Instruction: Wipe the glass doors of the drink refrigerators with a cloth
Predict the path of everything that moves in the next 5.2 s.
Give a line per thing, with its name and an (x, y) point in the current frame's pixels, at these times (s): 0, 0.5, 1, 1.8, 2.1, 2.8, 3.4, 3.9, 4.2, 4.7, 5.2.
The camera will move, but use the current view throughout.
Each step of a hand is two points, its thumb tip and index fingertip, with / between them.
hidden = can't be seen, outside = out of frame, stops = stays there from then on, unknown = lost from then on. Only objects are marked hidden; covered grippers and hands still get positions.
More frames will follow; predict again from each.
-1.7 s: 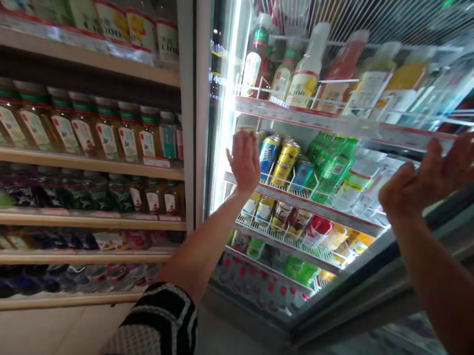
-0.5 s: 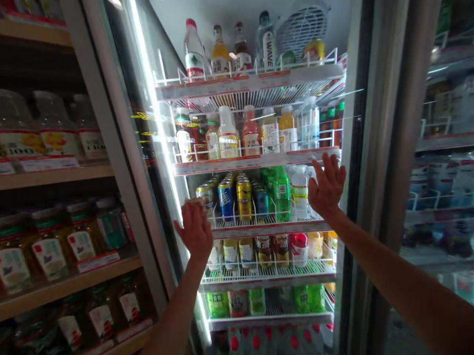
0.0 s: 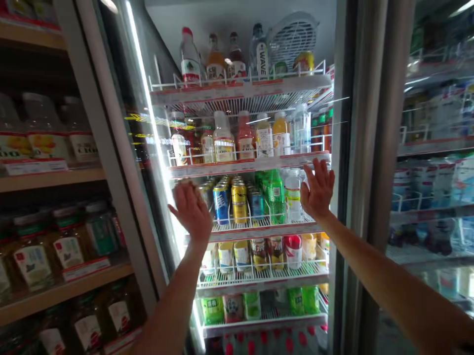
small beige wiping cloth: (186, 185) (191, 184) (223, 185) (213, 157) (250, 178) (243, 202) (238, 219) (243, 211) (240, 207) (273, 141) (339, 167)
left hand: (205, 200)/(195, 185) (207, 200)/(200, 183) (229, 202)/(232, 185) (232, 179)/(229, 161) (248, 192)/(254, 176) unknown

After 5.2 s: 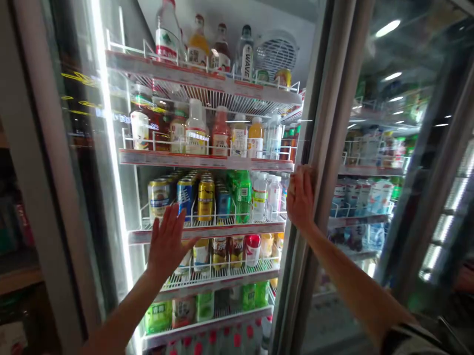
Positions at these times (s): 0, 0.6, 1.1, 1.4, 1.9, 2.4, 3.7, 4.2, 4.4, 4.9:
small beige wiping cloth: (298, 177) (246, 220) (225, 238) (226, 193) (161, 194) (107, 215) (266, 168) (264, 175) (276, 170) (299, 153)
left hand: (198, 234)/(185, 212) (193, 263)/(192, 240) (173, 284)/(175, 255) (150, 283)/(153, 256) (98, 293)/(102, 262) (86, 294)/(89, 261) (202, 218)/(203, 194) (203, 212)/(201, 190) (199, 199)/(195, 177) (195, 187)/(191, 167)
right hand: (289, 203)/(294, 185) (254, 235)/(242, 225) (236, 248)/(221, 241) (229, 224)/(215, 210) (170, 233)/(150, 216) (120, 249)/(92, 235) (260, 196)/(255, 178) (259, 195)/(260, 175) (267, 188)/(266, 169) (276, 173)/(280, 153)

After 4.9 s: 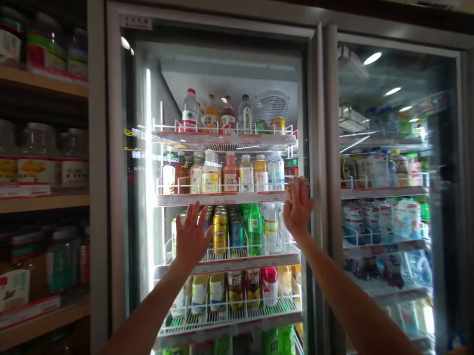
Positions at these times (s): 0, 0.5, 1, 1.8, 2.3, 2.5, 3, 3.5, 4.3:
small beige wiping cloth: (298, 186) (289, 174) (260, 178) (237, 160) (153, 165) (131, 198) (205, 143) (230, 159) (241, 135)
left hand: (210, 224)/(206, 207) (207, 225)/(206, 208) (195, 218)/(189, 198) (158, 220)/(153, 201) (116, 228)/(108, 205) (105, 228)/(99, 206) (140, 202)/(136, 182) (175, 176)/(169, 160) (168, 187)/(161, 171)
right hand: (280, 206)/(281, 188) (273, 191)/(277, 173) (255, 197)/(253, 179) (225, 184)/(223, 164) (160, 192)/(144, 176) (144, 212)/(123, 202) (207, 167)/(199, 149) (240, 173)/(231, 159) (236, 155)/(233, 136)

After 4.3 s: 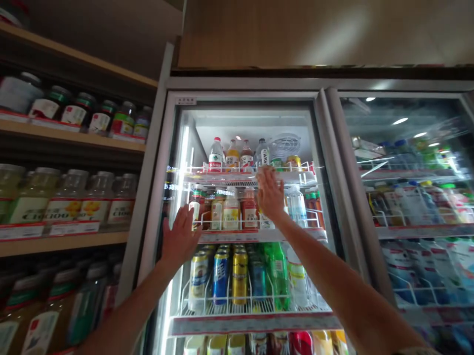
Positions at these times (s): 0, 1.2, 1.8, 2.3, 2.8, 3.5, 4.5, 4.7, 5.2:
small beige wiping cloth: (264, 175) (261, 252) (336, 279) (299, 283) (273, 280) (214, 353) (185, 312) (202, 352) (261, 292)
left hand: (198, 225)/(192, 208) (224, 273)/(223, 249) outside/(288, 317) outside/(258, 344) outside outside outside outside/(173, 354) outside/(204, 329)
right hand: (260, 192)/(257, 176) (274, 259)/(257, 248) (347, 313)/(325, 289) (313, 328)/(292, 307) (285, 331)/(265, 308) outside outside/(173, 342) outside/(192, 354) (266, 338)/(251, 312)

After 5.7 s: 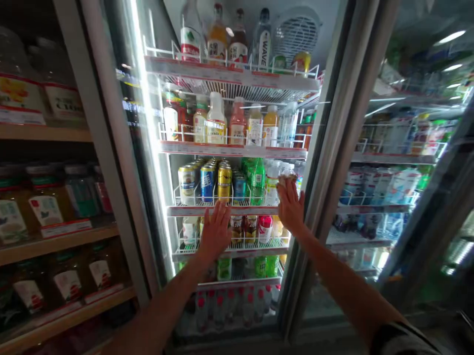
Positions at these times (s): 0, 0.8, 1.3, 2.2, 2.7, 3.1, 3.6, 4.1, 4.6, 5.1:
small beige wiping cloth: (286, 182) (308, 197) (279, 173) (253, 160) (288, 159) (288, 150) (311, 141) (258, 118) (139, 133) (271, 103)
left hand: (230, 228)/(230, 207) (222, 218)/(221, 197) (184, 211)/(178, 189) (153, 205)/(146, 185) (150, 196)/(139, 174) (182, 180)/(175, 159) (188, 175)/(183, 155) (158, 176)/(149, 156) (133, 172)/(120, 150) (159, 139)/(148, 117)
right hand: (281, 209)/(276, 192) (297, 212)/(302, 197) (259, 194)/(261, 176) (233, 179)/(238, 160) (266, 169)/(275, 152) (272, 167)/(276, 149) (285, 156)/(292, 139) (236, 143)/(238, 120) (159, 157)/(138, 143) (262, 125)/(264, 104)

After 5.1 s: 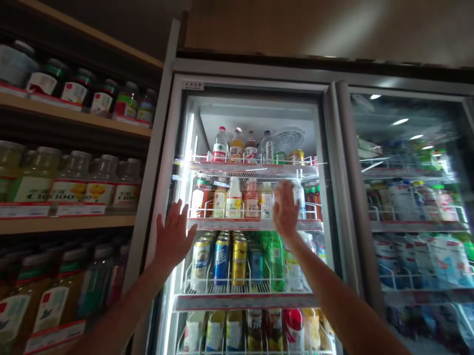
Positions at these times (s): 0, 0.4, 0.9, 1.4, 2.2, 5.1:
small beige wiping cloth: (284, 188) (324, 181) (286, 163) (219, 192) (272, 176) (268, 283)
left hand: (194, 223)/(188, 205) (204, 215)/(198, 199) (188, 216)/(182, 202) (223, 199)/(219, 184) (275, 190)/(276, 178) (263, 310)/(266, 287)
right hand: (279, 204)/(279, 188) (307, 190)/(311, 176) (272, 180)/(271, 164) (219, 224)/(213, 199) (314, 204)/(315, 188) unknown

